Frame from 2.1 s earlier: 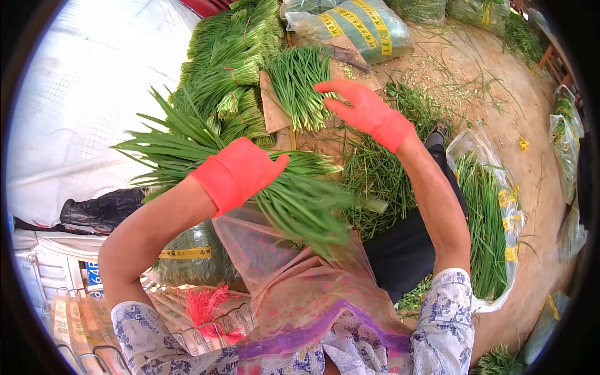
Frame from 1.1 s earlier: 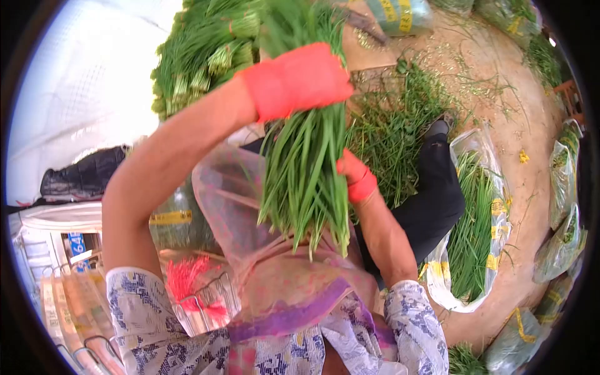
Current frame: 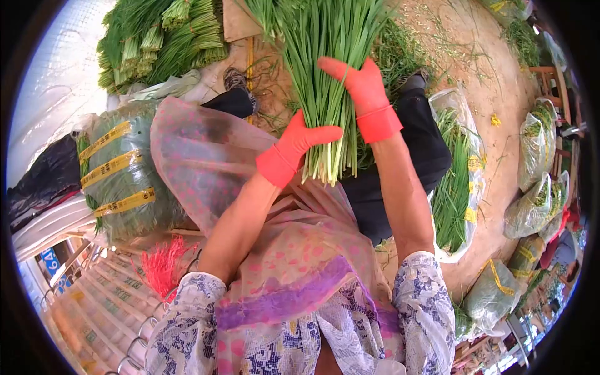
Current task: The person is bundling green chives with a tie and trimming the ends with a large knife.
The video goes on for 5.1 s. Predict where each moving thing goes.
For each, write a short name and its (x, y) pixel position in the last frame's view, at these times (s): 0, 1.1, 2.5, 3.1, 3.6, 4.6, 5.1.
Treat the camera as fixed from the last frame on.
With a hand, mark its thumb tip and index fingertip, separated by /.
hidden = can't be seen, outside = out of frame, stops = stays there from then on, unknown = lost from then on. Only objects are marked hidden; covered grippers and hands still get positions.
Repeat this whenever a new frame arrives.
bunch of green chives: (328, 80) (335, 102) (327, 113) (336, 102) (331, 88) (238, 21) (290, 50)
handful of green chives: hidden hidden (360, 131) (464, 125) (451, 201) (449, 182) (449, 182)
left hand: (341, 128)/(338, 99) (337, 137)/(333, 114) (333, 147)/(335, 132) (308, 145)/(312, 133) (322, 126)/(336, 114) (243, 106)/(276, 52) (285, 135)/(308, 116)
right hand: (324, 61)/(329, 48) (326, 154)/(337, 123) (332, 158)/(335, 131) (461, 151)/(468, 132) (415, 221)/(425, 221) (376, 150)/(391, 125) (321, 137)/(329, 102)

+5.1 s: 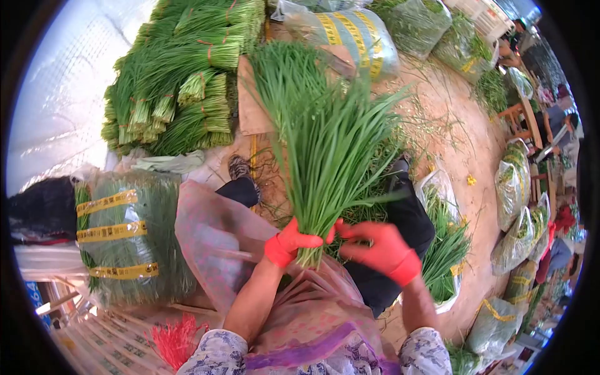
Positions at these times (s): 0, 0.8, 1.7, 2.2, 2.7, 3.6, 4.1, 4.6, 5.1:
bunch of green chives: (323, 169) (324, 184) (324, 197) (325, 203) (325, 205) (333, 208) (333, 174) (365, 51) (295, 77)
left hand: (323, 240)/(336, 223) (313, 265)/(324, 253) (306, 268)/(320, 261) (318, 269)/(328, 255) (317, 271)/(325, 256) (329, 274)/(333, 259) (351, 236)/(359, 218) (367, 80)/(356, 50) (307, 88)/(275, 69)
right hand: (349, 240)/(352, 212) (385, 142)/(388, 135) (438, 126)/(437, 121) (355, 121)/(360, 129) (371, 106)/(378, 102) (368, 166)/(376, 164) (406, 217)/(413, 183) (334, 111)/(341, 96) (297, 116)/(312, 106)

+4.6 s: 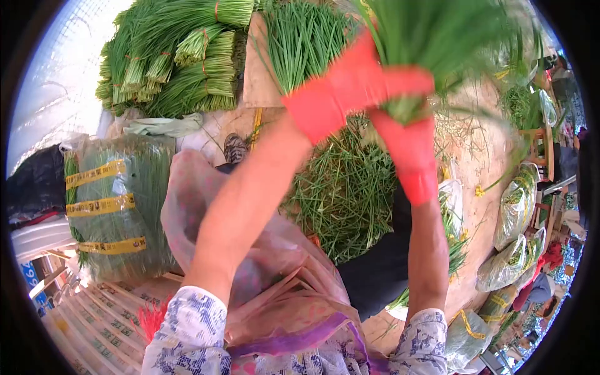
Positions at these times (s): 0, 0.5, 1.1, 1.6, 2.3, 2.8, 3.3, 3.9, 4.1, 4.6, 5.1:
bunch of green chives: (427, 42) (318, 48) (319, 49) (317, 56) (317, 62) stops
left hand: (433, 94)/(418, 39) (331, 62)/(294, 33) (329, 62)/(291, 39) (326, 61)/(283, 43) (332, 68)/(282, 48) (330, 70)/(282, 52) (327, 71)/(283, 51) (324, 71)/(282, 52) (326, 72)/(280, 53) (331, 75)/(283, 61) (246, 257)/(203, 225)
right hand: (368, 112)/(379, 91) (314, 97)/(334, 85) (321, 82)/(330, 78) (331, 89)/(349, 69) (298, 160)/(296, 153) (306, 118)/(313, 111) (310, 102)/(313, 104) (301, 105)/(309, 108) (310, 102)/(309, 109) (349, 228)/(349, 228) (294, 163)/(287, 156)

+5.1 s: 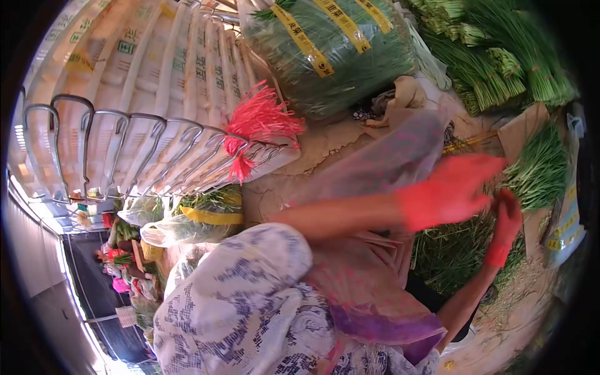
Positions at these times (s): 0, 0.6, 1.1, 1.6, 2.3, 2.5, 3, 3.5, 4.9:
red plastic tie: hidden (251, 94) (280, 67) (379, 101) (457, 207) (433, 237) (434, 269) (438, 274) (533, 192)
left hand: (482, 198)/(497, 155) (239, 173)/(228, 167) (238, 161)/(235, 159) (288, 170)/(286, 149) (448, 218)/(448, 221) (454, 218)/(455, 211) (458, 245)/(459, 243) (465, 247)/(460, 250) (530, 179)/(530, 179)
right hand: (498, 197)/(499, 189) (266, 81)/(259, 76) (304, 44)/(309, 47) (413, 123)/(412, 120) (451, 218)/(456, 201) (462, 229)/(464, 218) (461, 252)/(453, 249) (465, 251)/(466, 242) (535, 206)/(531, 207)

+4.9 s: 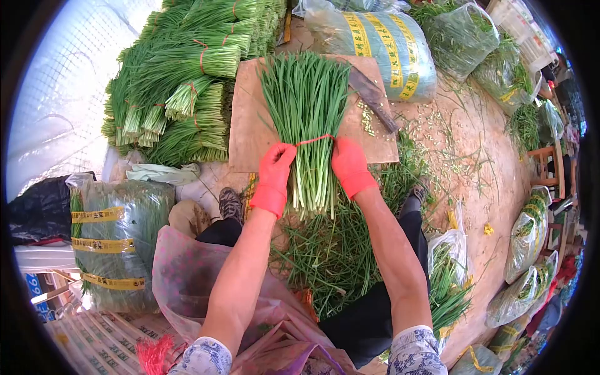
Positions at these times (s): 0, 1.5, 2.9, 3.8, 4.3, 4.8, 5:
bunch of green chives: (307, 122) (307, 122) (307, 122) (273, 128) (290, 127) stops
red plastic tie: (314, 140) (352, 191) (351, 148) (293, 150) (262, 152) (258, 151) (257, 151)
left hand: (293, 146)/(292, 145) (260, 177)/(264, 176) (267, 145)/(272, 153) (256, 159)/(258, 155) (255, 160)/(252, 159) (261, 155)/(263, 155) (259, 158)/(258, 159)
right hand: (334, 139)/(335, 142) (338, 177)/(336, 180) (346, 153)/(345, 151) (259, 165)/(257, 165) (275, 155)/(275, 153) (255, 142)/(254, 140) (255, 145)/(256, 145)

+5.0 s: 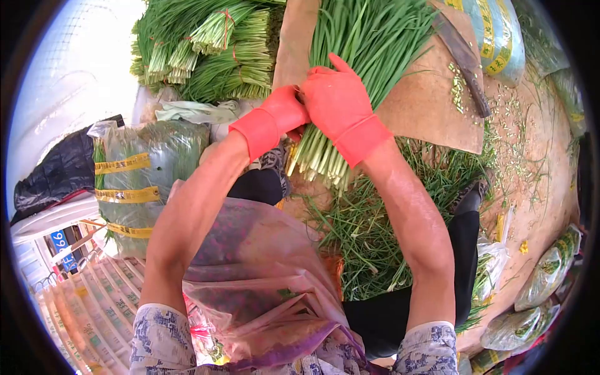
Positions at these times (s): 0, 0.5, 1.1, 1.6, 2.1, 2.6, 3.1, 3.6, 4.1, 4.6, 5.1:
bunch of green chives: (354, 75) (354, 84) (350, 83) (347, 84) (343, 86) (340, 86) (343, 80) (358, 71) (371, 67) stops
red plastic tie: (310, 103) (307, 101) (308, 95) (312, 93) (315, 95) (321, 94) (328, 92) (337, 90) (352, 116) (364, 119) (364, 119)
left hand: (313, 111)/(312, 111) (298, 104)/(297, 103) (306, 94)/(302, 89) (308, 99)/(303, 84) (303, 97)/(306, 90) (296, 92)/(300, 86) (321, 83)/(324, 79) (361, 135)/(318, 66) (366, 116)/(317, 68) (373, 127)/(319, 69) (374, 129)/(315, 68)
right hand: (309, 94)/(310, 94) (317, 98)/(316, 94) (314, 97)/(314, 94) (309, 96)/(312, 93) (309, 97)/(312, 94) (306, 96)/(310, 87) (333, 87)/(330, 72) (338, 77)/(336, 89) (361, 100)/(364, 113) (364, 28)/(373, 32) (414, 10)/(409, 17)

